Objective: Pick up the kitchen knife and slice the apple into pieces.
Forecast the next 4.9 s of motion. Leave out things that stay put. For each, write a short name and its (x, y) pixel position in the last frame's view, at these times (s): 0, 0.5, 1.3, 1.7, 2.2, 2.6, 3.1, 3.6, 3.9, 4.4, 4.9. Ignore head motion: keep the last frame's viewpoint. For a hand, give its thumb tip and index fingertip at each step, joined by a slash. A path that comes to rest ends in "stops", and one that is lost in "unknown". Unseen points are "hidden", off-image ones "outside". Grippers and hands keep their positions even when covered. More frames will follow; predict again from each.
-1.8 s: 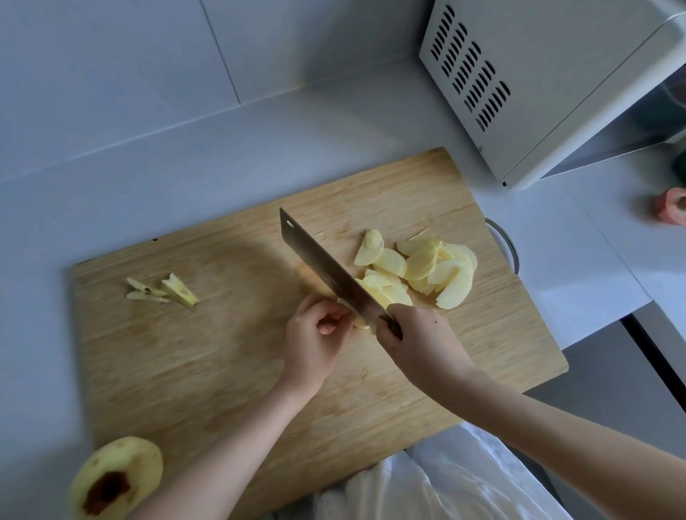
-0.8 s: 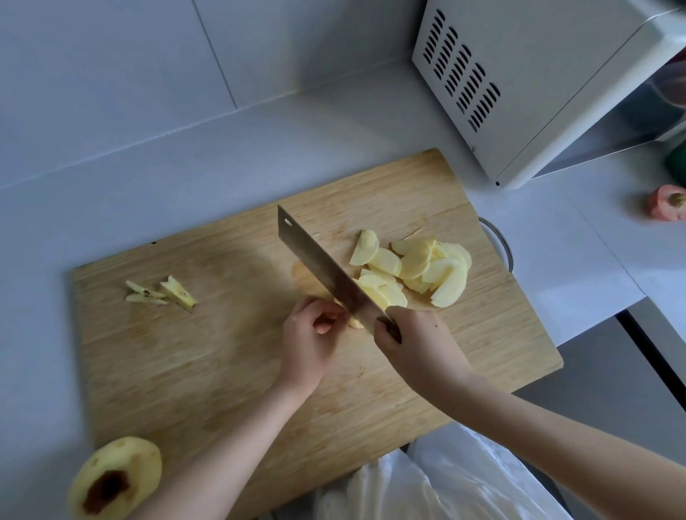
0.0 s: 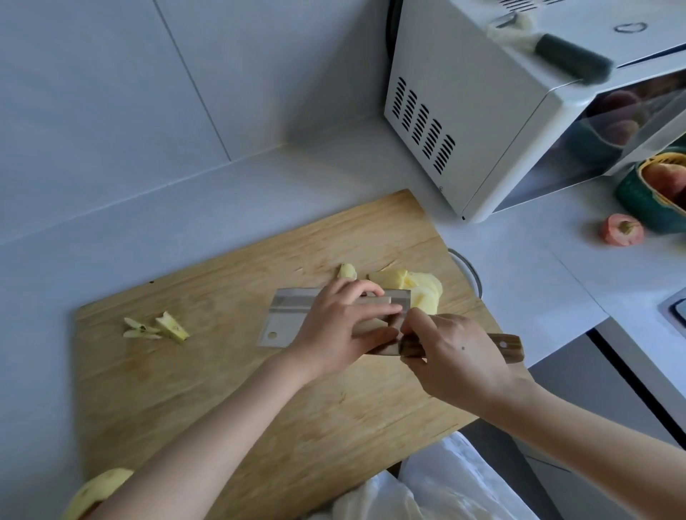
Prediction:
cleaver with wooden handle: (381, 327) (415, 317) (327, 283) (263, 335) (289, 321) (289, 311) (239, 333) (227, 340) (224, 334) (232, 335) (237, 341)
peeled apple: (99, 491) (99, 491) outside outside (184, 422) (222, 364) (206, 373) (194, 379) (187, 375) (185, 367) (183, 382)
left hand: (394, 329)/(398, 307) (360, 278)/(355, 284) (221, 321)/(218, 324) (149, 475)/(113, 461) (232, 379)/(212, 376) (249, 333)/(241, 339) (237, 343)/(223, 336) (238, 343)/(228, 337) (238, 347)/(228, 337) (233, 343)/(227, 339) (241, 356)/(231, 348)
right hand: (411, 360)/(413, 338) (468, 343)/(461, 330) (353, 306)/(360, 299) (288, 344)/(288, 336) (307, 333)/(308, 335) (310, 321)/(317, 346) (257, 339)/(278, 361) (260, 362)/(267, 368) (257, 365)/(259, 356) (266, 362)/(271, 375) (261, 356)/(274, 371)

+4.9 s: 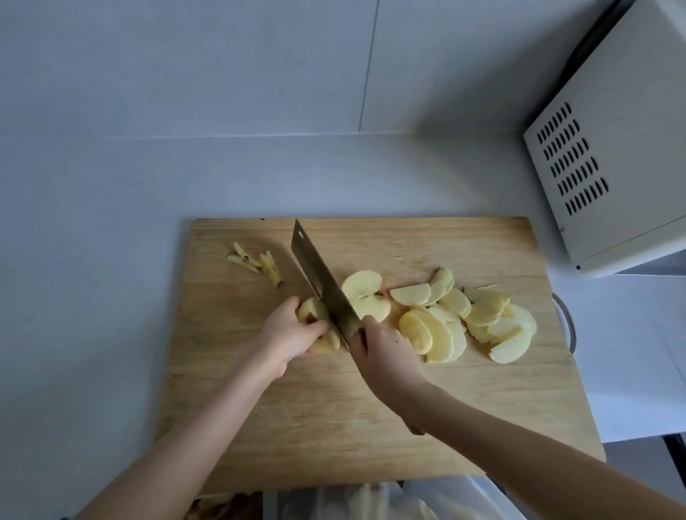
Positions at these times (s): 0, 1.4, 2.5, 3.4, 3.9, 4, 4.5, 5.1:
cleaver with wooden handle: (337, 303) (459, 283) (463, 256) (451, 267) (432, 275) (432, 273) (452, 216) (389, 282)
peeled apple: (318, 325) (373, 286) (390, 267) (387, 280) (373, 284) (373, 283) (337, 242) (363, 249)
left hand: (330, 318)/(321, 307) (394, 271)/(399, 262) (416, 252)/(413, 245) (409, 284)/(414, 258) (395, 278)/(412, 266) (392, 277)/(409, 263) (344, 249)/(354, 204) (372, 276)/(380, 218)
right hand: (354, 327)/(363, 345) (472, 312)/(476, 332) (474, 294)/(473, 310) (474, 288)/(488, 313) (459, 290)/(474, 312) (459, 288)/(473, 308) (484, 263)/(504, 294) (446, 316)/(460, 325)

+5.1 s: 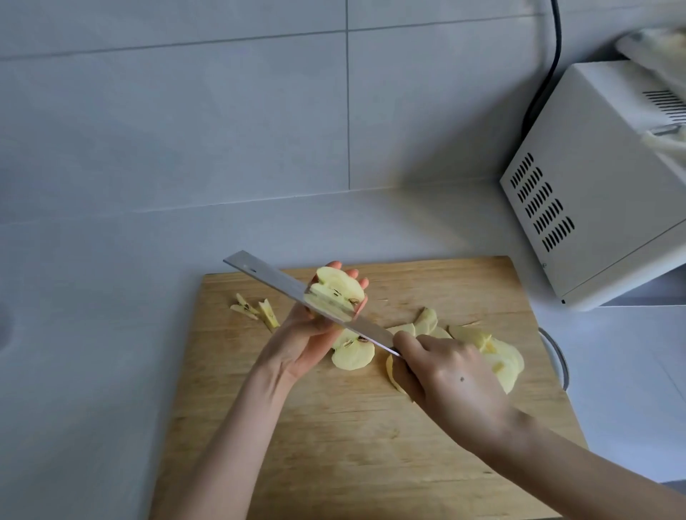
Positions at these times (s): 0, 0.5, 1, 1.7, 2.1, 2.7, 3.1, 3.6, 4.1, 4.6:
cleaver with wooden handle: (348, 322) (354, 315) (354, 309) (348, 302) (397, 265) (412, 291) (404, 297) (387, 303) (339, 313) (312, 300)
peeled apple: (336, 294) (345, 297) (349, 292) (326, 299) (326, 300) (349, 297) (349, 300) (335, 309) (286, 332) (232, 344)
left hand: (343, 317)/(350, 266) (349, 307)/(365, 271) (356, 318)/(364, 271) (352, 312)/(344, 278) (347, 302)/(341, 285) (351, 278)/(366, 275) (364, 286)/(370, 277) (355, 297)/(358, 290) (305, 298)/(307, 302) (252, 328)/(245, 322)
right hand: (400, 350)/(410, 358) (401, 349)/(412, 356) (397, 352)/(408, 360) (387, 342)/(397, 356) (425, 300)/(432, 321) (426, 317)/(422, 328) (417, 320)/(415, 331) (406, 324)/(408, 339) (350, 331)/(348, 340) (332, 313)/(331, 322)

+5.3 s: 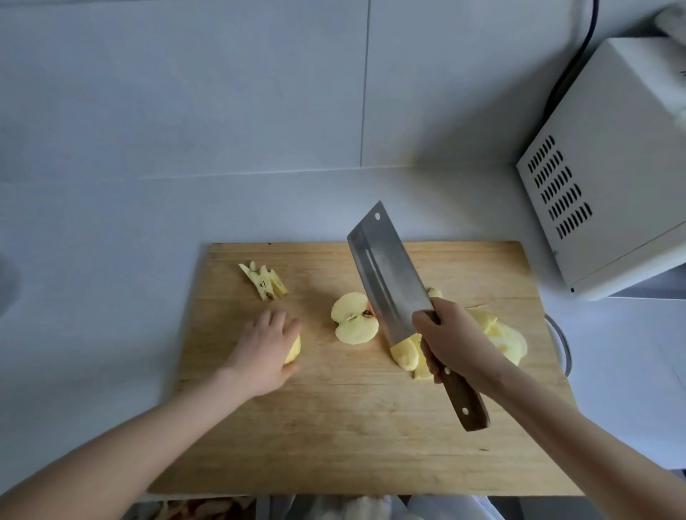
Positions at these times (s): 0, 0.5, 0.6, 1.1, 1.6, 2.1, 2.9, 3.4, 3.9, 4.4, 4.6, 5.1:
cleaver with wooden handle: (402, 297) (366, 341) (371, 344) (414, 304) (405, 335) (403, 345) (388, 360) (421, 345) (444, 348) (429, 356) (421, 338) (427, 350)
peeled apple: (285, 345) (313, 384) (319, 395) (318, 391) (321, 390) (355, 353) (368, 359) (371, 355) (404, 344) (411, 345) (405, 349) (406, 348)
peeled apple half with core: (355, 318) (355, 318) (355, 318) (339, 289) (317, 275) stops
left hand: (302, 360)/(300, 314) (334, 402)/(318, 344) (338, 365)/(315, 329) (343, 311)/(335, 261) (319, 412)/(343, 352) (368, 375)/(342, 333) (355, 386)/(370, 360) (354, 378)/(371, 359) (385, 365)/(403, 350) (388, 368)/(411, 344) (377, 367)/(395, 349) (383, 365)/(402, 347)
right hand: (419, 321)/(412, 328) (393, 360)/(407, 381) (403, 368)/(417, 388) (436, 331)/(448, 355) (431, 363)/(444, 383) (426, 376)/(442, 398) (422, 403)/(429, 404) (444, 376)/(454, 395) (470, 396)/(486, 413) (459, 406)/(470, 411) (448, 379)/(454, 391) (458, 385)/(463, 399)

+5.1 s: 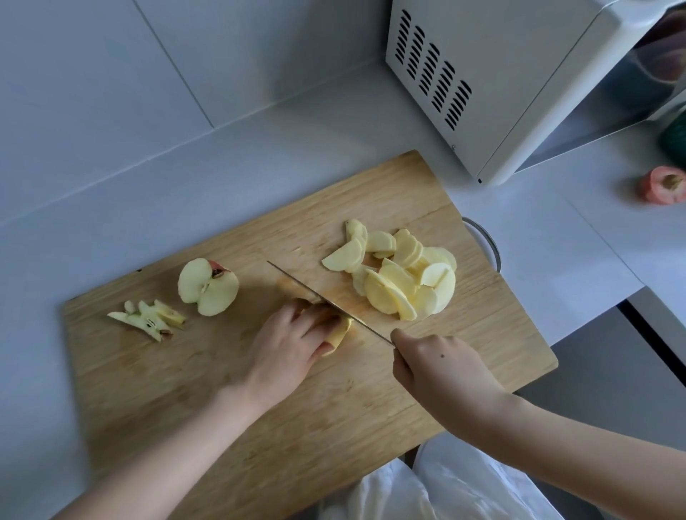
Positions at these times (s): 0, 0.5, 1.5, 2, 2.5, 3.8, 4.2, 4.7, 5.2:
cleaver with wooden handle: (354, 318) (355, 317) (336, 311) (343, 314) (337, 304) (326, 309) (365, 288) (353, 304) (347, 290)
left hand: (323, 346)/(334, 320) (322, 348)/(332, 321) (327, 347)/(333, 321) (326, 342)/(331, 321) (325, 347)/(333, 325) (323, 344)/(324, 326) (324, 345)/(329, 320) (333, 338)/(340, 308) (329, 337)/(332, 314)
right hand: (397, 341)/(406, 354) (401, 342)/(412, 355) (379, 334)/(386, 349) (391, 338)/(401, 354) (379, 327)/(391, 341) (363, 332)/(372, 345) (402, 314)/(417, 330) (395, 329)/(404, 343) (385, 318)/(397, 335)

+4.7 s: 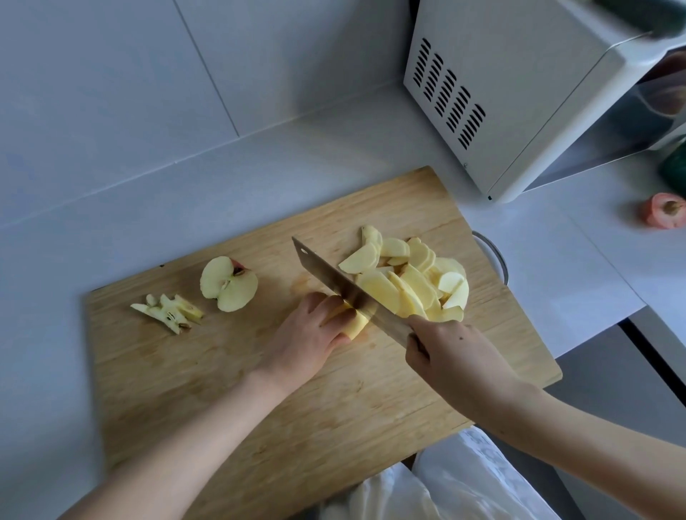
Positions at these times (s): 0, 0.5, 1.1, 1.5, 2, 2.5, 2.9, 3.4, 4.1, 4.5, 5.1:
cleaver with wooden handle: (370, 306) (363, 292) (344, 290) (343, 289) (375, 279) (391, 278) (416, 286) (458, 276) (356, 306) (356, 304) (347, 296)
left hand: (345, 340)/(354, 310) (341, 339)/(345, 316) (342, 341)/(348, 316) (341, 337)/(347, 316) (355, 282)/(342, 281) (427, 281)/(424, 260) (398, 240)/(393, 225) (332, 212)/(319, 213) (337, 312)/(327, 308) stops
right hand: (409, 331)/(417, 344) (399, 321)/(411, 337) (376, 313)/(383, 326) (371, 317)/(378, 324) (429, 331)/(433, 312) (455, 334)/(451, 317) (473, 330)/(469, 314) (518, 321)/(512, 314) (395, 328)/(419, 356) (395, 326)/(412, 354) (383, 322)/(398, 346)

